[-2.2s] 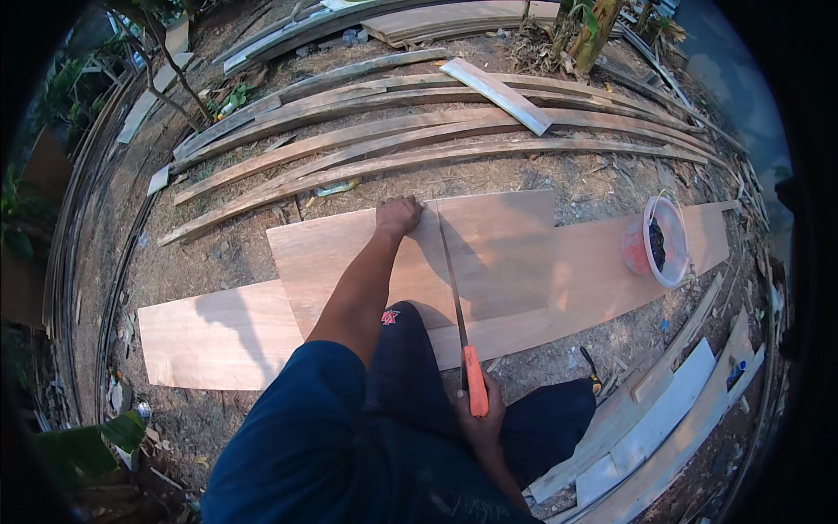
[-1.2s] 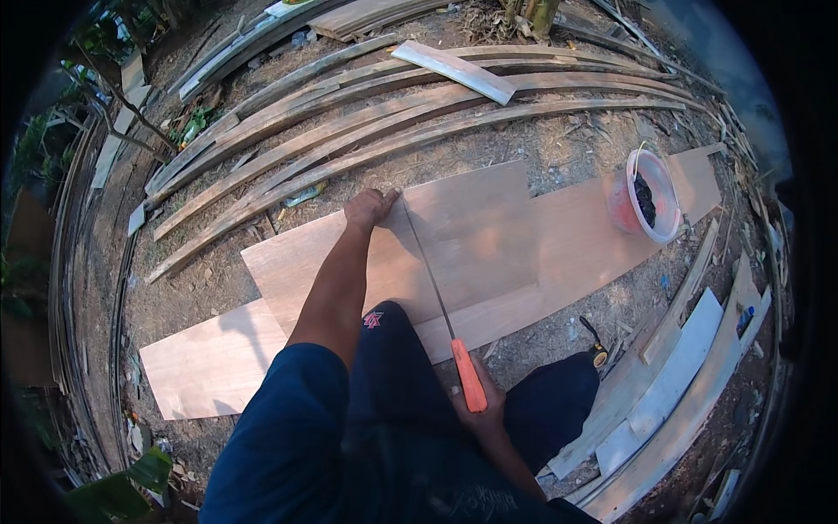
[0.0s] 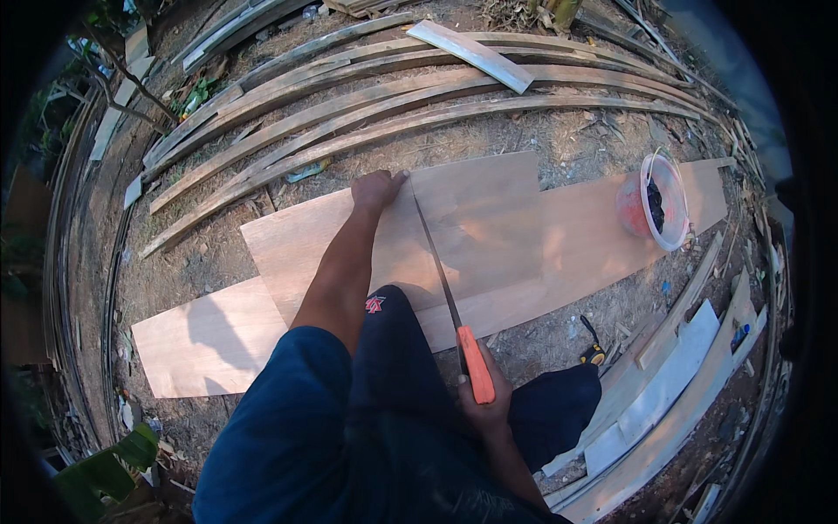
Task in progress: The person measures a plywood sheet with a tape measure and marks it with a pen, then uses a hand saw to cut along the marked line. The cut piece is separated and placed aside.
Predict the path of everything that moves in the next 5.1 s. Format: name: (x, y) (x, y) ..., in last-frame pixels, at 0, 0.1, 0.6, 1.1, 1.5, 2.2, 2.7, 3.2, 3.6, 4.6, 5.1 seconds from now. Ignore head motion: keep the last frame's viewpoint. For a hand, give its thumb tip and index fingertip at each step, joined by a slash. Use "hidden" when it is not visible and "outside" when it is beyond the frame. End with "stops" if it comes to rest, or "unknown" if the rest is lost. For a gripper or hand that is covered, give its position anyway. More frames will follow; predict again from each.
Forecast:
hand saw with orange handle: (457, 320) (437, 244) (442, 255) (446, 267) (463, 339) (437, 245) (440, 257) (440, 263) (439, 257) (440, 274) (447, 297)
plywood sheet: (334, 252) (334, 251) (331, 252) (331, 253) (332, 250) (333, 248) (332, 251) (335, 250) (335, 248) (335, 248) (353, 250)
right hand: (464, 376)/(478, 338) (439, 286)/(455, 250) (445, 295)/(458, 260) (451, 310)/(460, 276) (469, 394)/(482, 359) (438, 290)/(453, 256) (446, 302)/(457, 268) (445, 309)/(458, 278) (442, 313)/(459, 281) (440, 324)/(455, 291) (444, 343)/(463, 305)

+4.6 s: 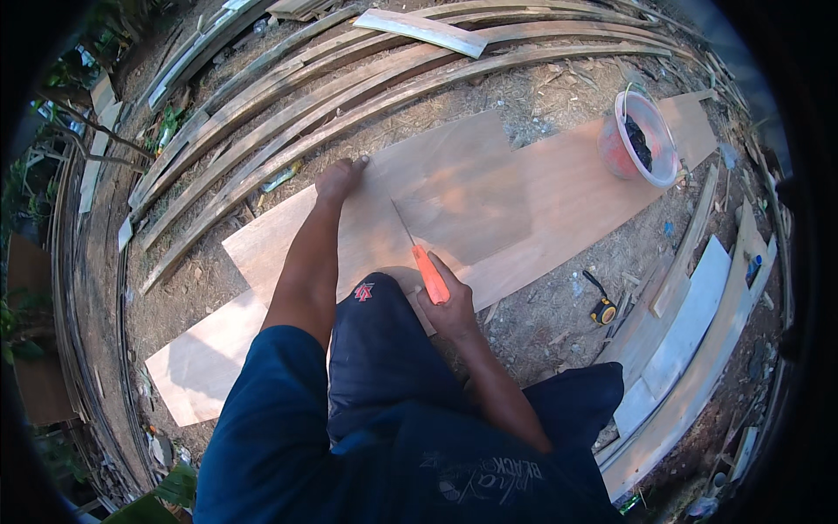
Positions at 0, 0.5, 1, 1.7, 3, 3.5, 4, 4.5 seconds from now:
hand saw with orange handle: (419, 250) (427, 272) (381, 248) (432, 294) (373, 242) (376, 245) (380, 247) (384, 250)
plywood sheet: (317, 246) (334, 245) (295, 265) (301, 263) (299, 269) stops
square plywood piece: (452, 193) (451, 185) (369, 158) stops
left hand: (368, 158)/(350, 169) (363, 156)/(345, 169) (280, 180)/(264, 185) (302, 184)/(280, 195) (296, 185)/(270, 193) stops
right hand: (427, 302)/(438, 265) (434, 320)/(447, 278) (406, 281)/(396, 243) (469, 348)/(461, 300) (403, 284)/(394, 247) (406, 284)/(396, 248) (404, 285)/(396, 249) (414, 291)/(404, 251)

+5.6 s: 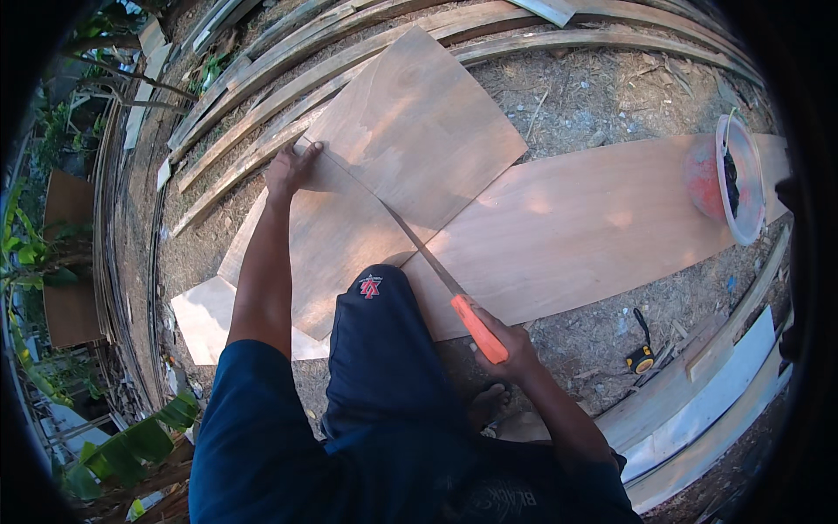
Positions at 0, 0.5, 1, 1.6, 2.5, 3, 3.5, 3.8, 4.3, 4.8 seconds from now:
hand saw with orange handle: (452, 288) (462, 262) (380, 187) (377, 225) (407, 237) (404, 241) (401, 240) (460, 245) (461, 236) (463, 236)
plywood sheet: (317, 238) (314, 251) (220, 293) (260, 287) (279, 290) (278, 288) stops
square plywood piece: (412, 131) (423, 127) (230, 98) (256, 153) (271, 166) stops
left hand: (319, 142)/(294, 140) (327, 154)/(294, 160) (162, 200)/(155, 230) (219, 227)/(211, 253) (224, 224)/(222, 247) (224, 226)/(219, 246) (225, 225)/(224, 246) (224, 224)/(220, 243) (216, 235)/(207, 258) (219, 233)/(211, 255)
right hand: (477, 354)/(478, 307) (476, 322)/(477, 284) (399, 268)/(383, 214) (387, 231)/(371, 203) (398, 236)/(368, 203) (405, 238)/(375, 209) (390, 237)/(362, 208) (465, 237)/(425, 208) (475, 224)/(434, 189) (465, 222)/(426, 194)

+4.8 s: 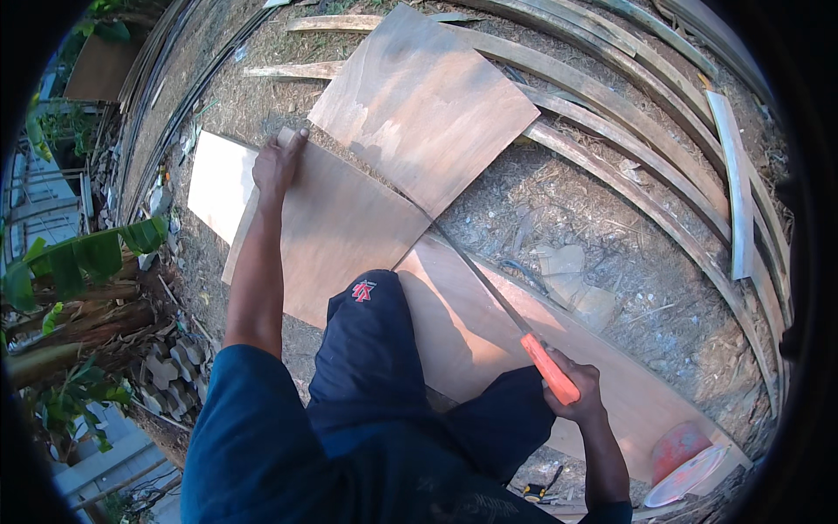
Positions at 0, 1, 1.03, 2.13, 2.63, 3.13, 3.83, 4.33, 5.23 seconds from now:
hand saw with orange handle: (519, 325) (580, 355) (589, 360) (552, 452) (583, 446) stops
plywood sheet: (327, 229) (328, 228) (329, 224) (357, 251) (357, 346) (497, 435) (584, 460) hidden hidden
left hand: (306, 134)/(279, 142) (299, 143)/(273, 154) (299, 144)/(274, 155) (320, 281)/(332, 254) (261, 416)/(250, 377) outside outside/(601, 519) unknown
right hand: (545, 383)/(546, 342) (606, 458)/(619, 417) (604, 466)/(620, 428) (465, 510)/(490, 505) outside outside unknown

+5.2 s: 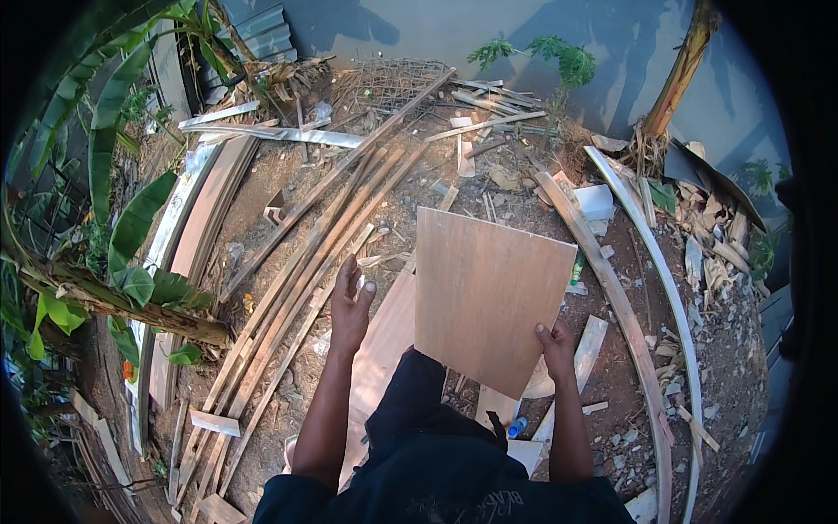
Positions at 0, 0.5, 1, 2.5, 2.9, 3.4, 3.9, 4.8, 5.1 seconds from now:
plywood sheet: (488, 296) (492, 255) (443, 257) stops
left hand: (375, 287)/(352, 262) (380, 379)/(379, 386) (393, 316)/(387, 319) (478, 383)/(481, 386) (414, 387)/(420, 388) (343, 394)/(350, 391) (321, 431)/(328, 429) (276, 363)/(274, 357) (257, 404)/(270, 394)
right hand: (538, 325)/(534, 321) (517, 230)/(521, 229) (537, 269)/(538, 267) (377, 247)/(371, 248) (318, 274)/(315, 276) (229, 325)/(231, 326) (229, 333)/(231, 333) (263, 477)/(268, 480) (285, 469)/(292, 471)

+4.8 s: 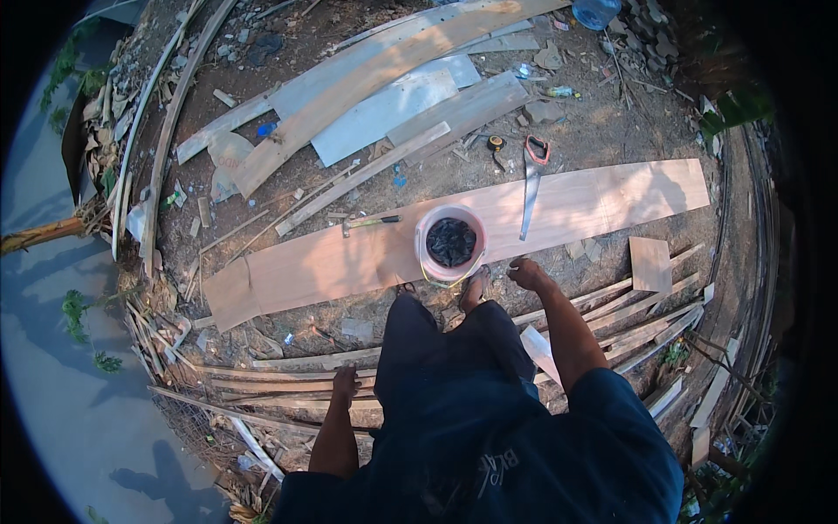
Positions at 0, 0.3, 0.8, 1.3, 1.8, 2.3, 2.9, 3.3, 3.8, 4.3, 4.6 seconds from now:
handful of nails: hidden hidden hidden hidden hidden (461, 253) (435, 282) (401, 320) (402, 328) (403, 341) (398, 330)
claw hammer with yellow-green handle: (368, 223) (368, 223) (368, 223) (368, 223) (368, 223) (368, 223) (368, 223) (363, 224) (372, 239) (374, 243) (401, 266)
left hand: (352, 363)/(356, 369) (422, 350)/(408, 344) (439, 370)/(428, 357) (438, 372)/(428, 361) (438, 371)/(429, 360) (435, 352)/(428, 345) (429, 271)/(438, 275) (387, 311)/(405, 314) (388, 319)/(403, 321) (388, 337)/(398, 335) (382, 319)/(391, 320)
right hand: (507, 274)/(511, 264) (480, 261)/(481, 252) (446, 253)/(444, 250) (442, 253)/(441, 250) (446, 254)/(448, 254) (458, 253)/(460, 253) (440, 265)/(436, 258) (394, 229)/(393, 219) (416, 276)/(411, 270) (387, 265)/(392, 257) (412, 286)/(423, 282)

